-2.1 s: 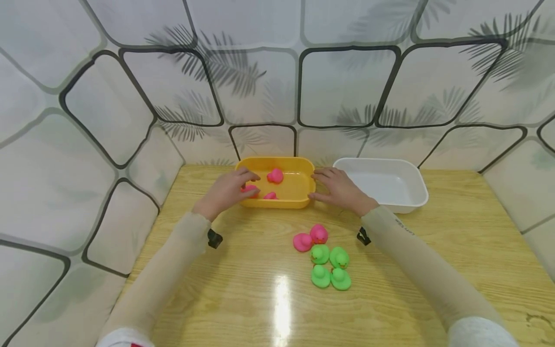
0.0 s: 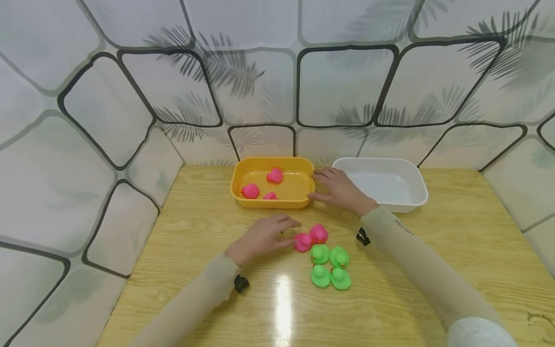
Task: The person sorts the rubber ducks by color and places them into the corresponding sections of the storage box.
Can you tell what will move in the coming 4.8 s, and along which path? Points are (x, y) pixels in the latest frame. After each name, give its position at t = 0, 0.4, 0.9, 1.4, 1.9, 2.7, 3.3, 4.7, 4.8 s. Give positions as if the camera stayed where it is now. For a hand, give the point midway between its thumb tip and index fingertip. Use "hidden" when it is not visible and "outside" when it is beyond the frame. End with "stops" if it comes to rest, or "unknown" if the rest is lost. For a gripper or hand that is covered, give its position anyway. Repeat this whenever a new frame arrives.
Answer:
pink rubber duck: (303, 242) (303, 242) (303, 242) (303, 242) (302, 241) (303, 242) (297, 243) (288, 219) (288, 217)
left hand: (298, 234) (299, 237) (301, 239) (302, 240) (305, 240) (307, 241) (300, 240) (290, 219) (290, 216)

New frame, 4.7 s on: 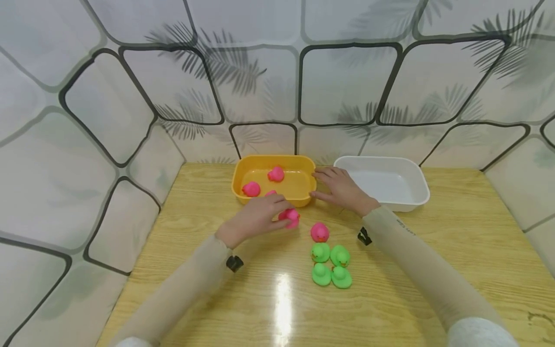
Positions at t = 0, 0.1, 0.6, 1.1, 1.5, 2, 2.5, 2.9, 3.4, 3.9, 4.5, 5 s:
pink rubber duck: (290, 218) (290, 216) (287, 202) (286, 191) (285, 179) (301, 193) stops
left hand: (292, 218) (291, 214) (288, 201) (287, 190) (287, 179) (288, 178) (288, 187) (291, 196) (297, 206) (300, 213) (307, 223) (312, 227)

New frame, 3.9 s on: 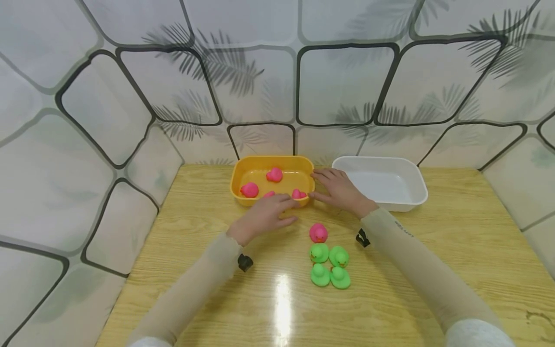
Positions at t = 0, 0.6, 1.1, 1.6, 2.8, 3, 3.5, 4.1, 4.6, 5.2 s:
pink rubber duck: (318, 233) (318, 233) (318, 233) (318, 233) (319, 233) (318, 233) (311, 234) (302, 232) (298, 229) (293, 216)
left hand: (299, 214) (306, 223) (311, 228) (316, 229) (324, 236) (322, 235) (315, 234) (307, 232) (301, 229) (296, 214)

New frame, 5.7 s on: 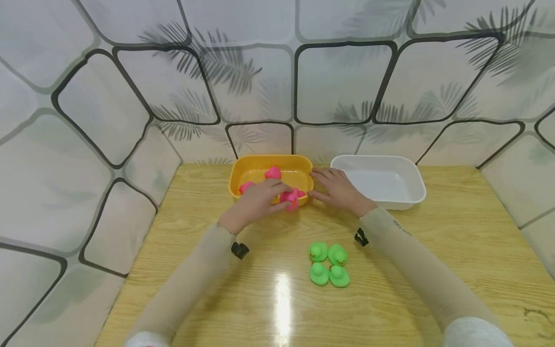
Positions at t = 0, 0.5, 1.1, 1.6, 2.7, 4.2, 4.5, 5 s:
pink rubber duck: (290, 200) (285, 191) (285, 188) (282, 184) hidden (284, 182) stops
left hand: (292, 200) (288, 191) (287, 188) (288, 188) (302, 195) (335, 187) stops

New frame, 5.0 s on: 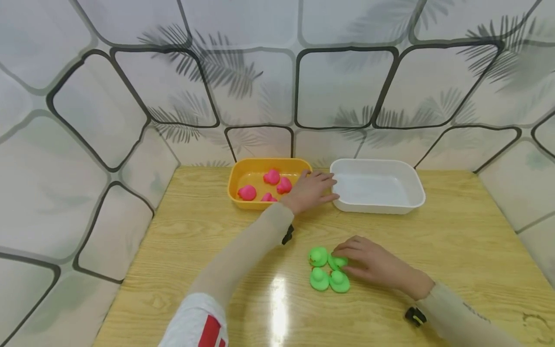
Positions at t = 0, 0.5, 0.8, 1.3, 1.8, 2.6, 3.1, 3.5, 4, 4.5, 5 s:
green rubber duck: (337, 260) (339, 259) (345, 257) (357, 248) (370, 232) (378, 225) (384, 218) (385, 211) (386, 201) (385, 190) (391, 181)
right hand: (337, 263) (341, 263) (345, 260) (356, 248) (370, 234) (378, 225) (382, 218) (386, 210) (386, 200) (386, 190) (389, 181)

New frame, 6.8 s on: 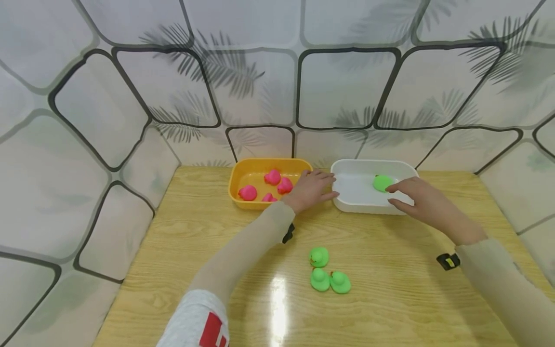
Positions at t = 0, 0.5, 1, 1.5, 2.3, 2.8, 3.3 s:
right hand: (388, 198) (384, 209) (379, 219) (366, 232) (354, 255) (344, 267) (339, 273)

